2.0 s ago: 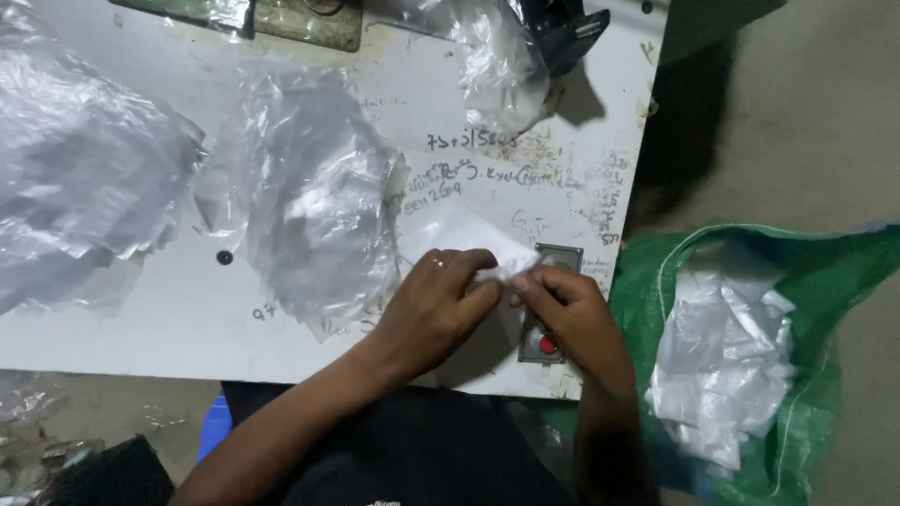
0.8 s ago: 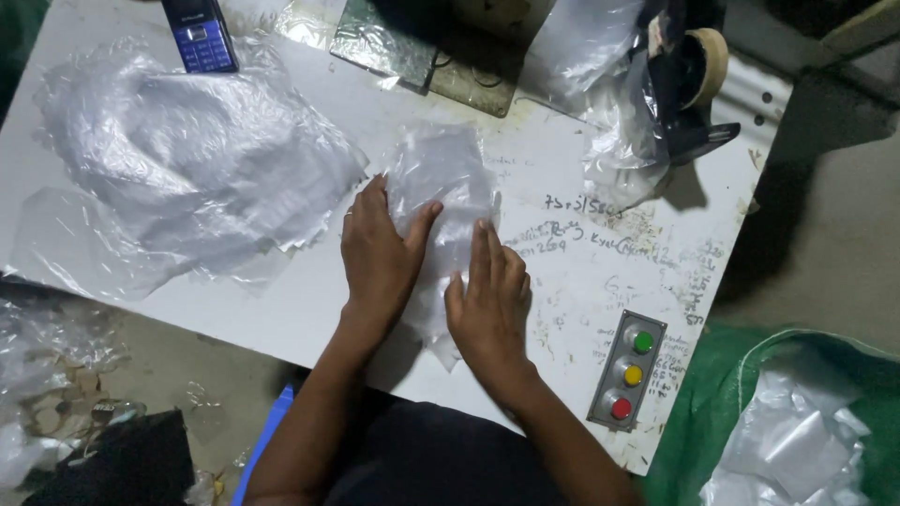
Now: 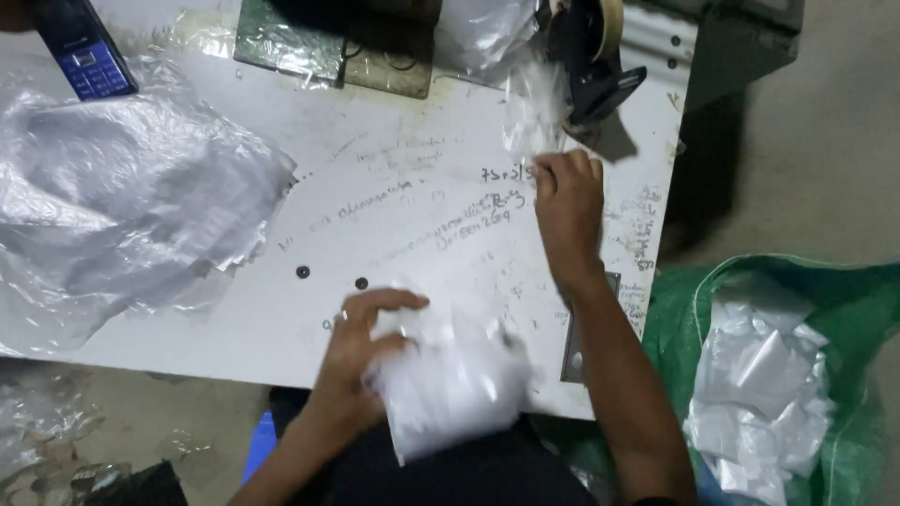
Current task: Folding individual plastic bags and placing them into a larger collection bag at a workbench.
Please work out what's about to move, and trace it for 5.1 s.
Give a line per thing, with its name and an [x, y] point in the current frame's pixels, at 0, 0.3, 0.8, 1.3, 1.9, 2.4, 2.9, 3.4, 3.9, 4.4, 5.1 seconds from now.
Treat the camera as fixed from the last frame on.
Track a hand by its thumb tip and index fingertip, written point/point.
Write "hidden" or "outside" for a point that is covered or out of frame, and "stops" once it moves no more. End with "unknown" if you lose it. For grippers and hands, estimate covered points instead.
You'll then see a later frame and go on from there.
stack of clear plastic bags: [450, 382] [438, 432] [439, 381] [436, 382] [454, 324] [491, 300] [486, 305] [499, 304] [439, 327] [429, 336] [460, 331]
small bunch of clear plastic bags: [534, 110] [428, 360] hidden hidden hidden hidden hidden hidden hidden hidden hidden
single clear plastic bag: hidden hidden hidden hidden hidden [226, 209] [294, 235] [349, 268] [398, 280] [427, 289] [405, 279]
left hand: [420, 354]/[418, 353] [424, 427]/[419, 411] [404, 371]/[407, 411] [423, 394]/[408, 334] [439, 339]/[450, 338] [190, 203]/[195, 229] [298, 255]/[296, 243] [316, 266]/[296, 274] [392, 274]/[398, 264] [449, 300]/[439, 305] [464, 308]/[456, 303]
right hand: [537, 170]/[535, 163] [466, 396]/[456, 412] [482, 364]/[485, 326] [462, 426]/[441, 371] [454, 335]/[451, 303] [490, 325]/[512, 276] [477, 321]/[497, 281] [490, 319]/[510, 281] [445, 331]/[455, 302] [445, 349]/[434, 335] [473, 307]/[484, 277]

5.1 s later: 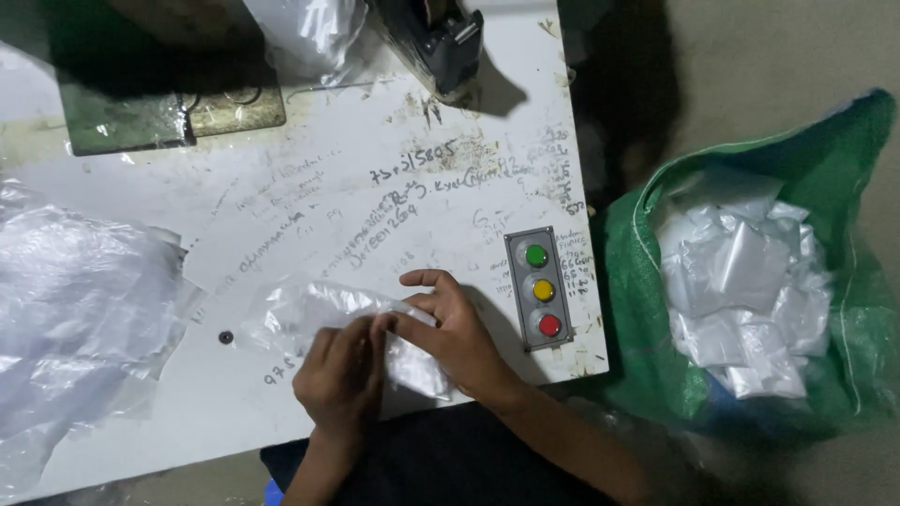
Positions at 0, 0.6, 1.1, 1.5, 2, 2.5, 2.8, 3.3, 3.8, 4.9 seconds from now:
stack of clear plastic bags: [394, 344] [346, 316] [371, 288] [371, 283] [389, 332] [380, 346] [389, 363] [382, 370] [389, 369] [338, 309]
single clear plastic bag: [309, 316] [339, 317] [364, 288] hidden hidden hidden hidden hidden hidden hidden
left hand: [384, 322]/[373, 320] [438, 373]/[420, 365] [378, 319]/[368, 276] [347, 273]/[341, 231] [379, 326]/[378, 313] [358, 333]/[365, 330] [368, 345]/[361, 343] [357, 343]/[352, 335] [359, 337]/[350, 336] [360, 335]/[360, 346]
right hand: [388, 319]/[401, 282] [410, 381]/[392, 326] [414, 282]/[419, 266] [362, 307]/[365, 252] [398, 355]/[411, 278] [394, 371]/[385, 321] [394, 345]/[389, 325] [383, 348]/[380, 328] [378, 330]/[381, 318] [482, 70]/[498, 90]

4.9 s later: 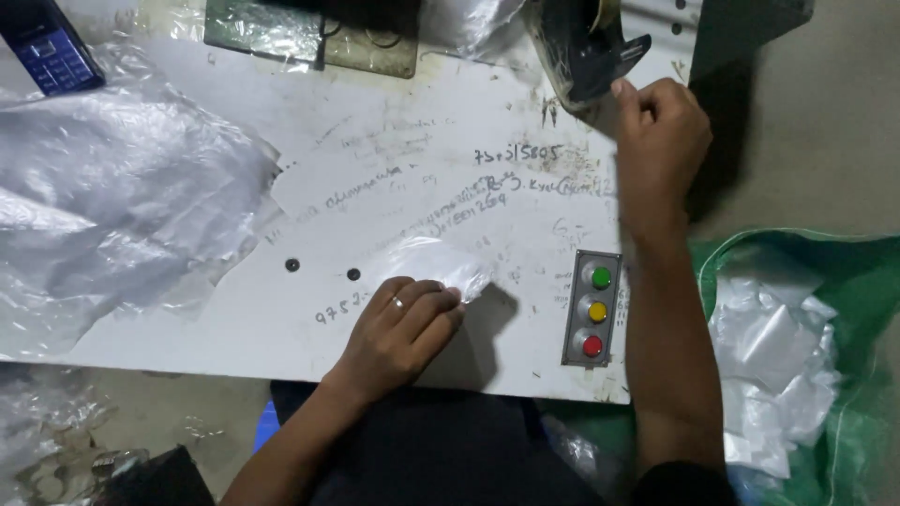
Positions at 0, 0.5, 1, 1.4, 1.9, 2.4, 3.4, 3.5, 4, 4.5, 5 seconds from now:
stack of clear plastic bags: [426, 274] [433, 276] [481, 282] [520, 241] [527, 207] stops
stack of clear plastic bags: [467, 21] [467, 21] [467, 21] [467, 21] outside [601, 100] [436, 391] [431, 392] [470, 303] [395, 368] [465, 323]
stack of clear plastic bags: hidden hidden hidden hidden outside [169, 27] [391, 215] stops
left hand: [456, 305]/[451, 315] [465, 305]/[463, 313] [498, 292]/[486, 293] [366, 120]/[370, 126] outside [203, 69]/[143, 27] [428, 398]/[397, 425] [428, 436]/[404, 360] [441, 359]/[390, 307] [444, 376]/[436, 291] [218, 234]/[216, 256]
right hand: [621, 88]/[630, 111] [632, 85]/[652, 119] [500, 272]/[512, 297] [517, 202]/[556, 163] outside [609, 143]/[643, 117] [469, 402]/[440, 398] [469, 404]/[448, 404] [506, 327]/[524, 305] [454, 375]/[444, 331] [482, 335]/[503, 287]

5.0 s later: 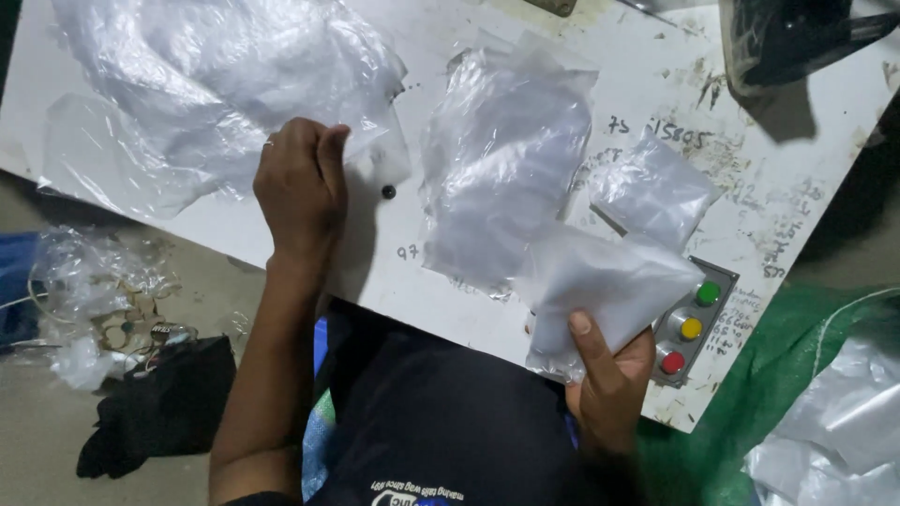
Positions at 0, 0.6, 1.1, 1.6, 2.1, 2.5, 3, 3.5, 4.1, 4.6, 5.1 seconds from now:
stack of clear plastic bags: [605, 295] [542, 307] [503, 308] [576, 298] [576, 294] [535, 278] [610, 283] [599, 296] [566, 329] [557, 326] [568, 325]
single clear plastic bag: [359, 141] [416, 196] [473, 277] [501, 239] [520, 242] [516, 264] hidden hidden hidden hidden hidden
left hand: [337, 131]/[326, 155] [459, 260]/[444, 258] [485, 247]/[478, 267] [555, 306]/[546, 303] [566, 306]/[567, 305] [553, 321]/[541, 309] [581, 306]/[584, 277] [588, 291]/[609, 266] [562, 308]/[558, 291] [550, 306]/[551, 294] [566, 323]/[556, 310]
right hand: [578, 316]/[608, 273] [521, 324]/[542, 263] [500, 307]/[497, 297] [539, 313]/[572, 276] [550, 311]/[577, 272] [549, 328]/[528, 326] [681, 310]/[666, 288] [591, 311]/[611, 290] [569, 331]/[586, 298] [571, 320]/[572, 299] [599, 319]/[615, 274]

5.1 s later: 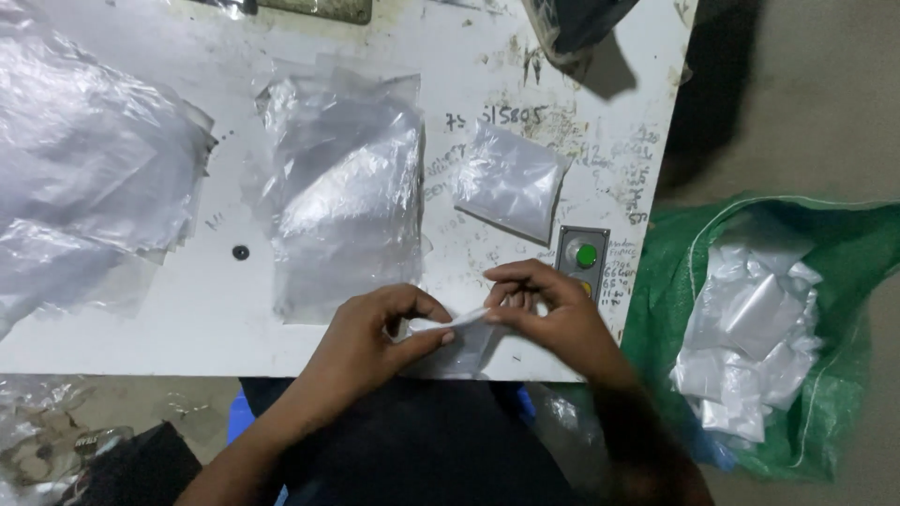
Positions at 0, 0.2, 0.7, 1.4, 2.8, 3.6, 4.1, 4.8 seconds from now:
stack of clear plastic bags: [450, 342] [467, 298] [468, 273] [490, 277] [515, 180] stops
stack of clear plastic bags: [345, 190] [345, 190] [345, 190] [345, 190] [423, 377] [464, 272] [464, 272] [457, 281]
left hand: [450, 338]/[439, 327] [447, 329]/[449, 318] [468, 317]/[470, 315] [518, 317]/[511, 321] [401, 422]/[379, 443] [412, 337]/[334, 262] [259, 220]/[249, 228] [218, 231]/[215, 231]
right hand: [484, 321]/[487, 273] [619, 100]/[644, 77] [645, 25]/[647, 67] [523, 296]/[524, 318] [470, 378]/[450, 336] [469, 297]/[477, 282] [435, 310]/[470, 268] [449, 298]/[463, 265]

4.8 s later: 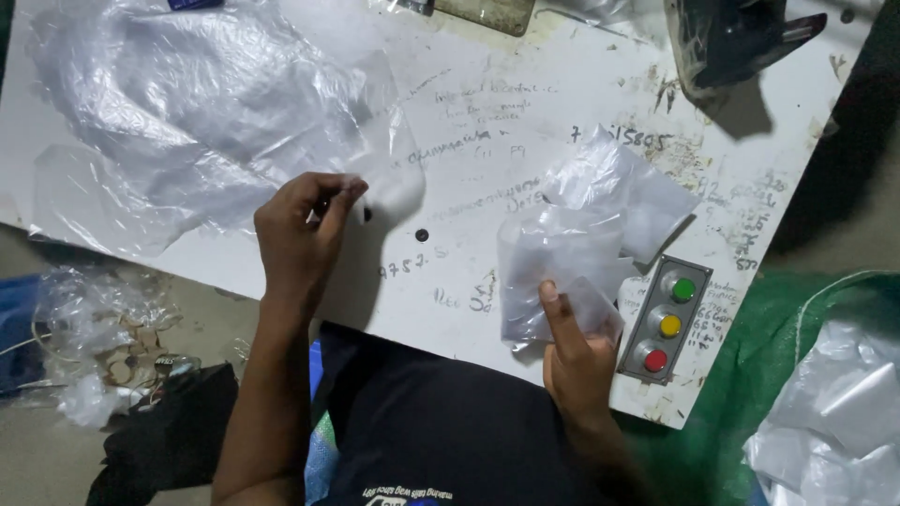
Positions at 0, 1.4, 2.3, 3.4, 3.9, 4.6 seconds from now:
stack of clear plastic bags: [560, 274] [499, 281] [503, 275] [510, 228] [490, 269] [470, 311]
single clear plastic bag: [377, 148] [468, 247] [473, 222] [505, 228] hidden hidden
left hand: [359, 186]/[356, 186] [408, 227]/[430, 244] [481, 233]/[475, 239] [506, 261]/[499, 217] [483, 262]/[478, 247] [467, 292]/[463, 266]
right hand: [548, 289]/[562, 264] [491, 306]/[508, 276] [518, 279]/[517, 240] [526, 246]/[530, 210] [495, 306]/[521, 245] [486, 303]/[488, 269]

